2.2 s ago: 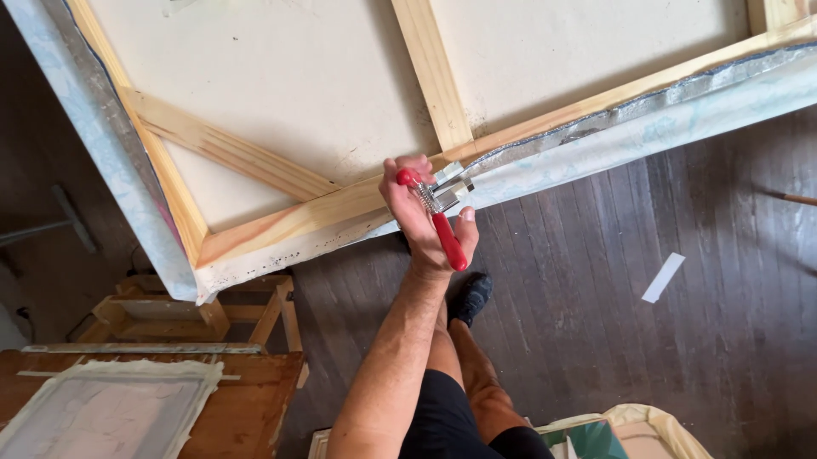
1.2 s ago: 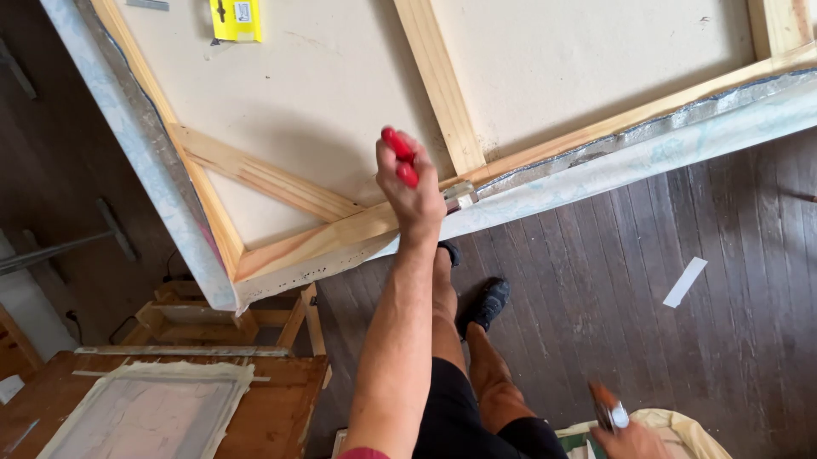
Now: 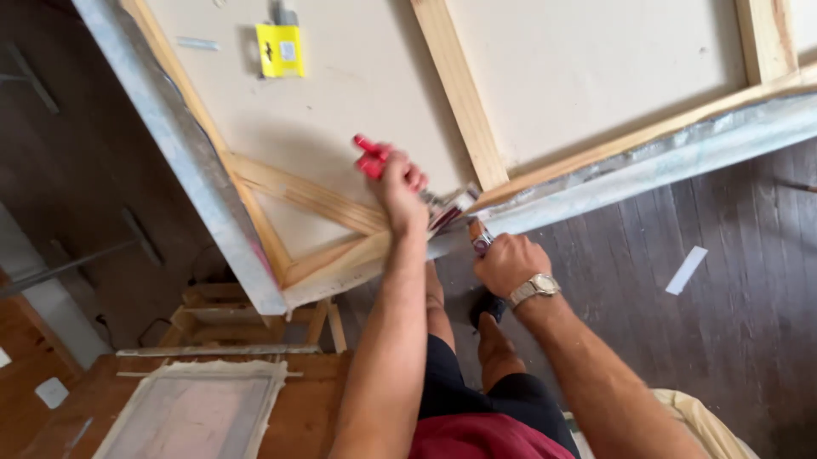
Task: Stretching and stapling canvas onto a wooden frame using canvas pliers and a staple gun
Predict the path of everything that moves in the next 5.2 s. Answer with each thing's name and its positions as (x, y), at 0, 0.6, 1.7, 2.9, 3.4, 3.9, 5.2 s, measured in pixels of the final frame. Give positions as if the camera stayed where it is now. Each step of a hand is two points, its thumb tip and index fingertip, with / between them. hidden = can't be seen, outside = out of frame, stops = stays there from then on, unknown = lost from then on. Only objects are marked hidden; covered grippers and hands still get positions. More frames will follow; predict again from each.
red-handled canvas pliers: (415, 189) (329, 254) (380, 247) (414, 268) (388, 221) (385, 204) (335, 200)
orange and chrome staple gun: (481, 240) (482, 239) (549, 377) (546, 379) (530, 340) (473, 291) (443, 255)
left hand: (405, 155)/(391, 150) (325, 216)/(315, 203) (402, 246)/(361, 202) (426, 278)/(399, 260) (387, 205)/(385, 199) (384, 179)/(387, 180) (321, 170)/(307, 163)
right hand: (482, 257)/(503, 264) (476, 259)/(498, 269) (541, 394)/(561, 400) (541, 395)/(563, 403) (519, 361)/(532, 361) (468, 316)/(485, 313) (445, 275)/(462, 280)

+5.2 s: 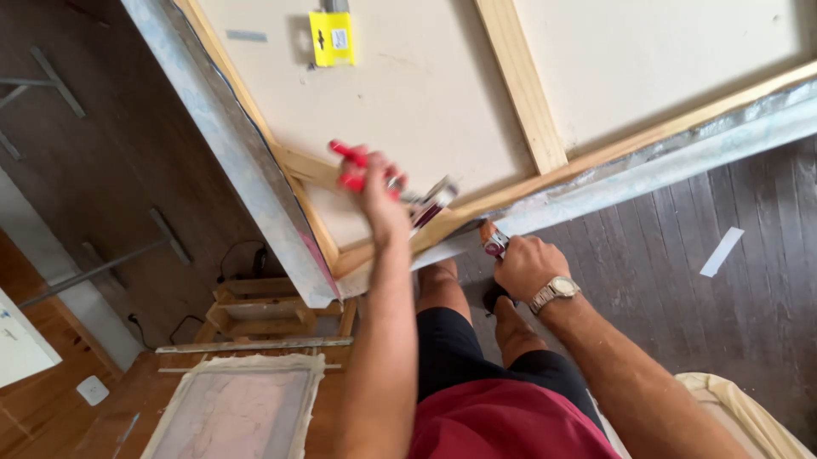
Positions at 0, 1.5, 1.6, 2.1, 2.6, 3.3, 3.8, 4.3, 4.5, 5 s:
red-handled canvas pliers: (393, 187) (352, 267) (355, 271) (370, 247) (366, 226) (370, 232) (398, 260) (429, 265) (439, 268) (409, 211)
orange and chrome staple gun: (494, 241) (530, 244) (528, 238) (522, 230) (515, 230) (542, 287) (525, 354) (538, 378) (539, 378) (523, 330)
left hand: (380, 157)/(364, 151) (337, 238)/(331, 219) (342, 242)/(336, 223) (360, 215)/(356, 196) (361, 190)/(357, 171) (387, 226)/(359, 188) (423, 256)/(364, 214) (449, 269)/(391, 229) (457, 273)/(422, 248) (413, 193)/(410, 188)
right hand: (498, 261)/(514, 265) (515, 269)/(536, 273) (520, 261)/(539, 265) (515, 254)/(530, 265) (507, 253)/(521, 265) (510, 296)/(536, 316) (519, 376)/(539, 381) (539, 394)/(547, 396) (540, 394)/(545, 393) (514, 348)/(532, 352)

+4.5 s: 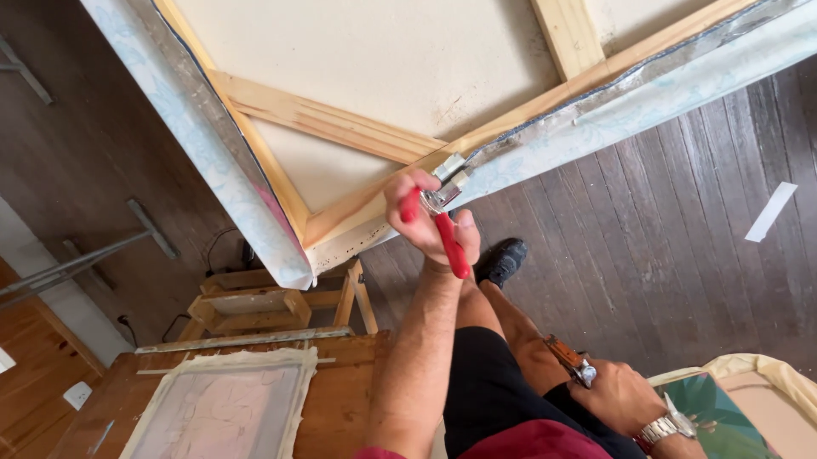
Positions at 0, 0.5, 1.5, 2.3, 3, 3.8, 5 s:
red-handled canvas pliers: (435, 207) (392, 138) (385, 119) (244, 183) (229, 192) (209, 208) outside
orange and chrome staple gun: (572, 362) (551, 301) (459, 206) (453, 205) (489, 231) (490, 197) (495, 207)
left hand: (461, 211)/(410, 180) (395, 111)/(392, 107) (385, 92)/(379, 91) (213, 131)/(211, 110) (205, 143)/(204, 117) (185, 164)/(187, 137) outside
right hand: (574, 382)/(580, 380) (540, 324)/(564, 328) (459, 235)/(479, 240) (449, 225)/(476, 243) (475, 254)/(498, 262) (480, 225)/(510, 236) (476, 234)/(501, 250)

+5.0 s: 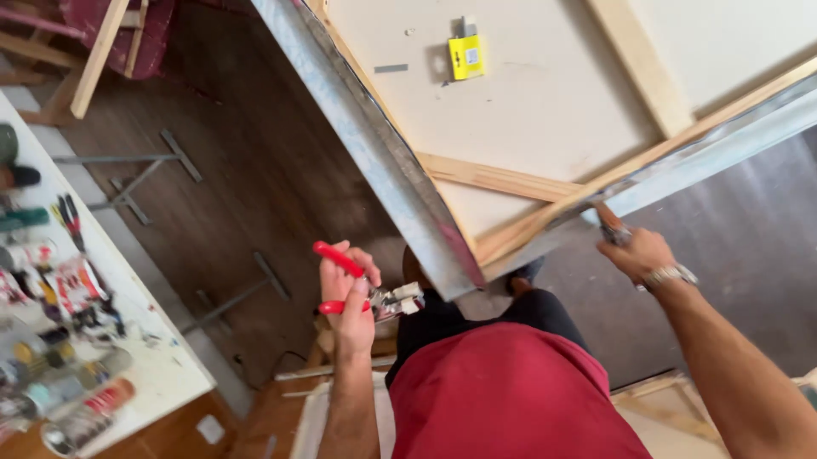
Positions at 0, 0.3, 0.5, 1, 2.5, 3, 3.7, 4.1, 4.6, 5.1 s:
red-handled canvas pliers: (373, 296) (333, 156) (381, 117) (456, 173) (452, 179) (464, 171) (452, 135) (309, 42) (335, 85) (355, 87)
orange and chrome staple gun: (611, 226) (561, 338) (484, 373) (371, 337) (363, 301) (405, 222) (415, 215) (419, 215) (416, 215) (414, 210)
left hand: (358, 280)/(347, 246) (340, 160)/(343, 122) (392, 137)/(412, 88) (454, 205)/(492, 157) (476, 182)/(474, 181) (495, 169)/(487, 173) (476, 103)/(478, 105) outside (361, 44)/(373, 49) (385, 45)/(397, 48)
right hand: (599, 247)/(618, 259) (544, 336)/(559, 353) (467, 374)/(476, 394) (355, 345)/(351, 346) (345, 299)/(347, 307) (386, 229)/(387, 239) (398, 223)/(401, 236) (403, 210)/(402, 231) (400, 210)/(401, 233) (399, 205)/(398, 227)

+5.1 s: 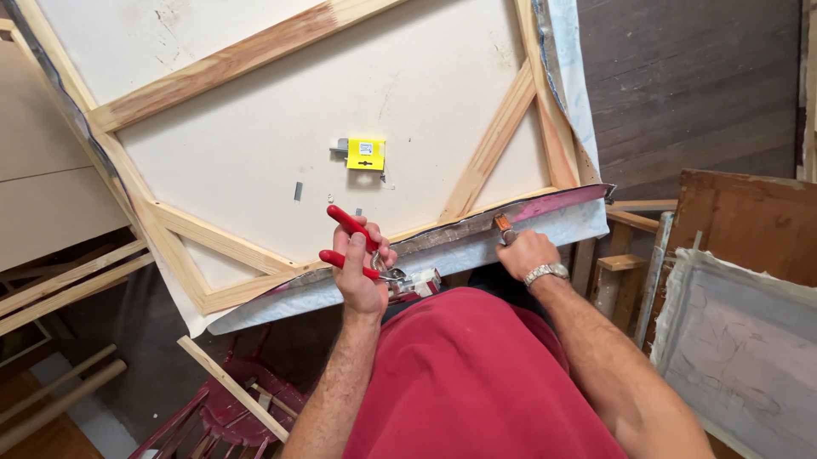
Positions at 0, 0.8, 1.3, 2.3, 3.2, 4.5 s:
red-handled canvas pliers: (386, 270) (380, 287) (369, 308) (363, 321) (350, 315) (544, 180)
orange and chrome staple gun: (504, 229) (506, 224) (519, 240) (488, 230) (485, 231) (582, 334)
left hand: (358, 233)/(361, 220) (361, 251)/(365, 238) (349, 273)/(351, 256) (346, 291)/(348, 273) (336, 283)/(339, 266) (576, 186)/(543, 130)
right hand: (496, 244)/(516, 249) (497, 241)/(517, 247) (500, 258)/(521, 260) (482, 249)/(500, 251) (479, 247)/(499, 252) (588, 355)/(595, 354)

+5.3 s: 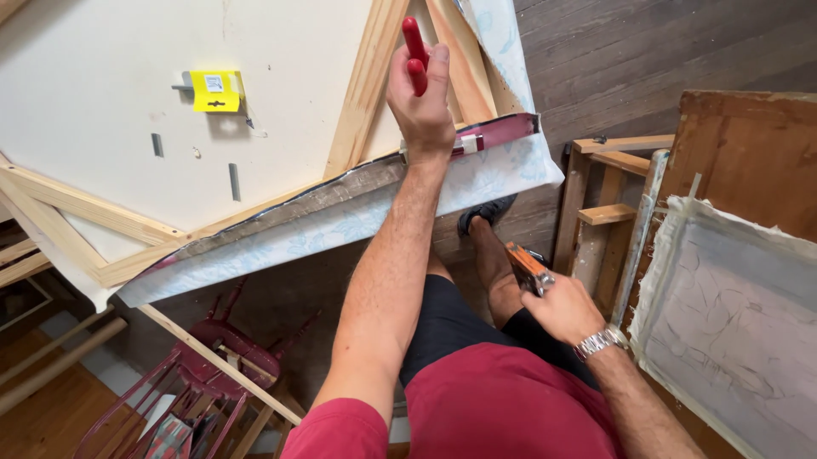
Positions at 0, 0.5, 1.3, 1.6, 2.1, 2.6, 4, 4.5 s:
red-handled canvas pliers: (428, 92) (422, 71) (158, 215) (212, 332) (228, 337) (194, 352) (178, 341) (200, 306)
orange and chrome staple gun: (529, 269) (471, 191) (469, 167) (475, 168) (471, 169) (480, 205) (439, 172) (556, 186)
left hand: (438, 53)/(439, 69) (432, 30)/(431, 63) (55, 195)/(86, 157) (130, 311)/(166, 274) (171, 311)/(206, 269) (128, 333)/(163, 282) (115, 321)/(153, 272) (148, 292)/(164, 236)
right hand: (528, 294)/(548, 305) (471, 218)/(488, 220) (468, 190)/(493, 192) (461, 189)/(490, 193) (458, 192)/(487, 200) (464, 231)/(486, 233) (423, 197)/(458, 203) (504, 213)/(540, 220)

